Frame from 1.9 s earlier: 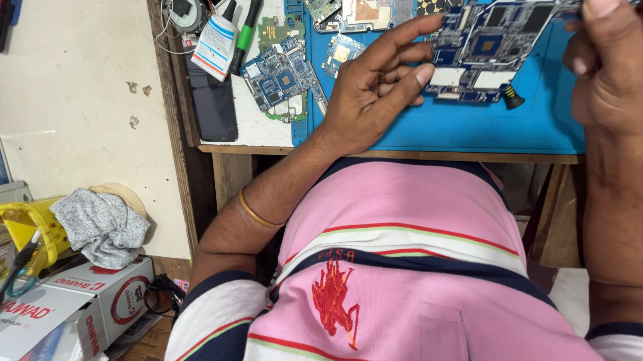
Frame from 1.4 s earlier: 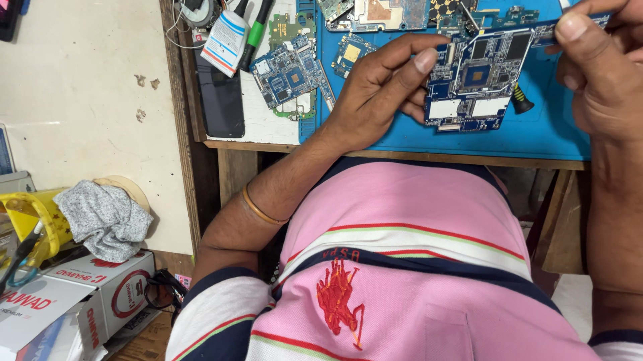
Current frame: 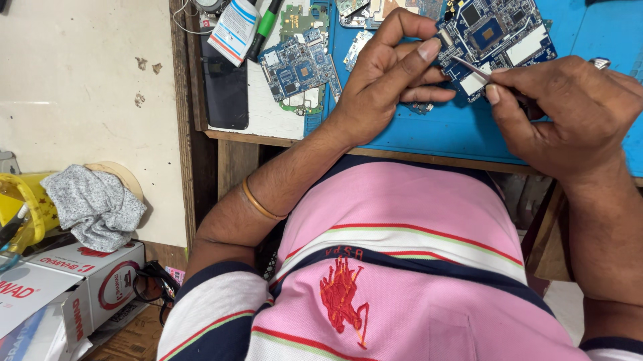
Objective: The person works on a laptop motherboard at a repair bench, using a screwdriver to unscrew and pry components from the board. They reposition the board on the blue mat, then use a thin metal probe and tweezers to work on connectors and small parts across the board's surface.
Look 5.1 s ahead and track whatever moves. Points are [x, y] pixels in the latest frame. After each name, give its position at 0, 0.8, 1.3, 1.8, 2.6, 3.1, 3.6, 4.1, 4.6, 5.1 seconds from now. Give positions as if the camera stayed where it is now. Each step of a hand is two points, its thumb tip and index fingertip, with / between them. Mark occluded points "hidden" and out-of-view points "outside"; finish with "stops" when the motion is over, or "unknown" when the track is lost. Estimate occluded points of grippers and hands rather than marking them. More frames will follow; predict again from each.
large blue motherboard: [492, 36] [497, 62] [488, 102] [486, 102] [474, 124] [481, 121] [488, 92] [494, 84] stops
metal tweezers: [497, 82] [490, 89] [491, 101] [493, 102] [481, 104] [546, 119] [606, 46] [623, 53] [623, 51] [620, 44]
left hand: [425, 50]/[436, 36] [438, 62]/[449, 51] [445, 68]/[461, 64] [448, 70]/[464, 65] [451, 85]/[464, 87] [453, 82]/[467, 80] [444, 66]/[463, 45] [448, 74]/[454, 35] stops
right hand: [491, 89]/[502, 81] [490, 99]/[504, 89] [491, 113]/[501, 101] [492, 112]/[500, 99] [495, 119]/[482, 106] [531, 111]/[527, 94] [561, 54]/[558, 76] [571, 70]/[568, 88] [567, 76]/[567, 84] [571, 66]/[568, 70]

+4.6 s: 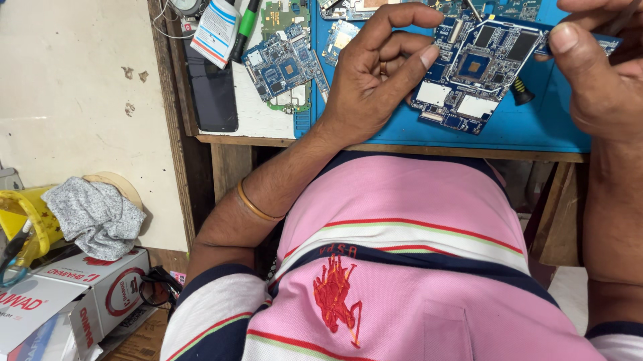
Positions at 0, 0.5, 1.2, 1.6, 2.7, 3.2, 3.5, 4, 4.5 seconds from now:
large blue motherboard: [478, 67] [478, 62] [488, 60] [484, 66] [489, 60] [492, 64] [496, 63] [491, 59] [494, 51]
metal tweezers: [615, 20] [613, 12] hidden hidden [634, 3] hidden hidden hidden hidden
left hand: [429, 58]/[429, 26] [427, 56]/[431, 22] [437, 65]/[441, 37] [435, 62]/[439, 47] [415, 44]/[423, 33] [443, 60]/[442, 37] [445, 56]/[447, 39] [442, 44]/[441, 37] [412, 43]/[419, 43]
right hand: [557, 51]/[558, 59] [561, 40]/[559, 44] [567, 19]/[561, 35] [569, 25]/[568, 38] [576, 13]/[569, 17] [558, 31]/[558, 30] [561, 41]/[560, 39] [577, 38]/[566, 27] [583, 24]/[589, 14]

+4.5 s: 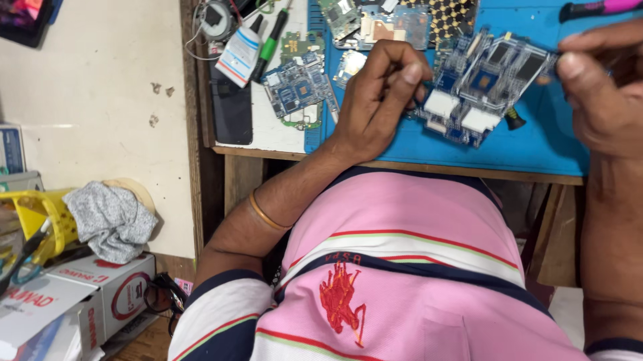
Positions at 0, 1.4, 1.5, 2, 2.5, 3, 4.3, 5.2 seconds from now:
large blue motherboard: [487, 83] [536, 25] [533, 26] [469, 80] [446, 87] [439, 83] [448, 78] [452, 82]
left hand: [411, 74]/[417, 73] [451, 121]/[427, 119] [448, 116]/[427, 116] [427, 92]/[425, 62] [414, 79]/[411, 71] [405, 74]/[409, 56] [409, 83]/[409, 40] [414, 89]/[418, 49]
right hand: [569, 62]/[574, 53] [631, 37]/[621, 32] [630, 31]/[629, 22] [542, 57]/[547, 44] [510, 73]/[515, 49] [496, 83]/[512, 57] [504, 80]/[529, 54] [514, 74]/[530, 48]

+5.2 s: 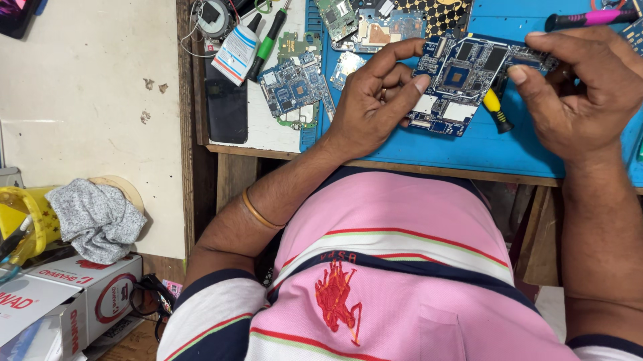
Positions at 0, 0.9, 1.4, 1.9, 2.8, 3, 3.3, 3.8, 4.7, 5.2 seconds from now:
large blue motherboard: [459, 79] [446, 86] [414, 82] [393, 87] [392, 104] [397, 119] [402, 74] [404, 68] [415, 89] [416, 92]
metal tweezers: hidden hidden hidden hidden hidden hidden hidden hidden [522, 106] [510, 119]
left hand: [421, 85]/[427, 44] [426, 92]/[421, 36] [417, 139]/[397, 21] [390, 112]/[381, 27] [389, 126]/[370, 56] [394, 141]/[378, 77] [386, 96]/[368, 24] [381, 82]/[369, 23] [397, 100]/[389, 55] [396, 103]/[394, 50]
right hand: [520, 73]/[536, 47] [492, 77]/[512, 50] [459, 75]/[475, 47] [620, 60]/outside [627, 122]/[634, 124] [628, 139]/[631, 140] [637, 117]/[628, 117] [448, 92]/[440, 72] [496, 102]/[494, 102] [477, 102]/[480, 102]

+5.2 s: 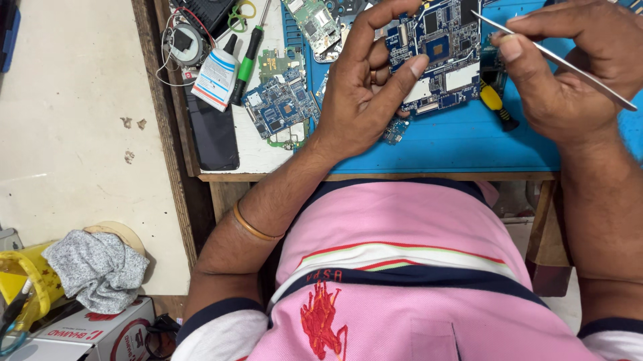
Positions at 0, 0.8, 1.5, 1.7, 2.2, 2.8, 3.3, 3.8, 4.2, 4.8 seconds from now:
large blue motherboard: [440, 49] [443, 65] [447, 61] [446, 61] [448, 63] [433, 48] [438, 52] [440, 52] [442, 55] [447, 55]
metal tweezers: [555, 59] [533, 80] [569, 73] [563, 71] [574, 63] [543, 76] [553, 70] [565, 77] [551, 78] [579, 73]
left hand: [418, 66]/[409, 6] [430, 80]/[416, 43] [430, 81]/[420, 42] [430, 84]/[424, 41] [431, 85]/[428, 44] [414, 57]/[403, 7] [417, 64]/[406, 12] [418, 64]/[407, 13] [420, 67]/[408, 17] [426, 74]/[421, 23]
right hand: [511, 48]/[513, 48] [495, 55]/[503, 58] [519, 46]/[520, 57] [512, 51]/[517, 56] [524, 38]/[523, 48] [492, 58]/[505, 59] [502, 57]/[512, 63] [509, 57]/[516, 64] [503, 59]/[516, 65] [530, 44]/[534, 53]

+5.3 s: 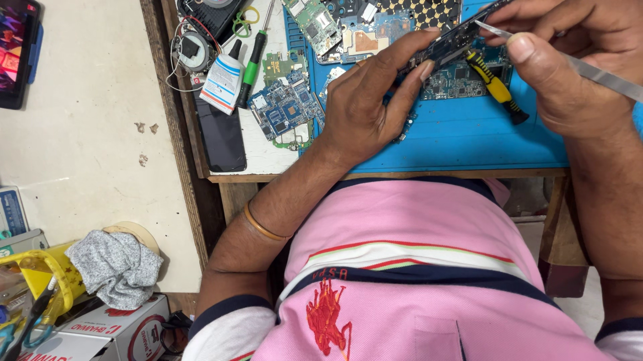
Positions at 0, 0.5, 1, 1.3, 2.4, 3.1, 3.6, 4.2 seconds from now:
large blue motherboard: [442, 48] [444, 49] [416, 38] [415, 39] [442, 59] stops
metal tweezers: [571, 63] [577, 56] [599, 45] [602, 45] [591, 56] [568, 62] [566, 61] [554, 64]
left hand: [426, 74]/[426, 34] [426, 74]/[424, 35] [392, 45]/[384, 0] [388, 48]/[383, 9] [416, 68]/[408, 29] stops
right hand: [515, 40]/[524, 49] [512, 41]/[522, 49] [524, 35]/[531, 40] [531, 30]/[537, 36] [548, 30]/[550, 31] [527, 27]/[546, 31] [527, 30]/[546, 34] [520, 32]/[541, 37]

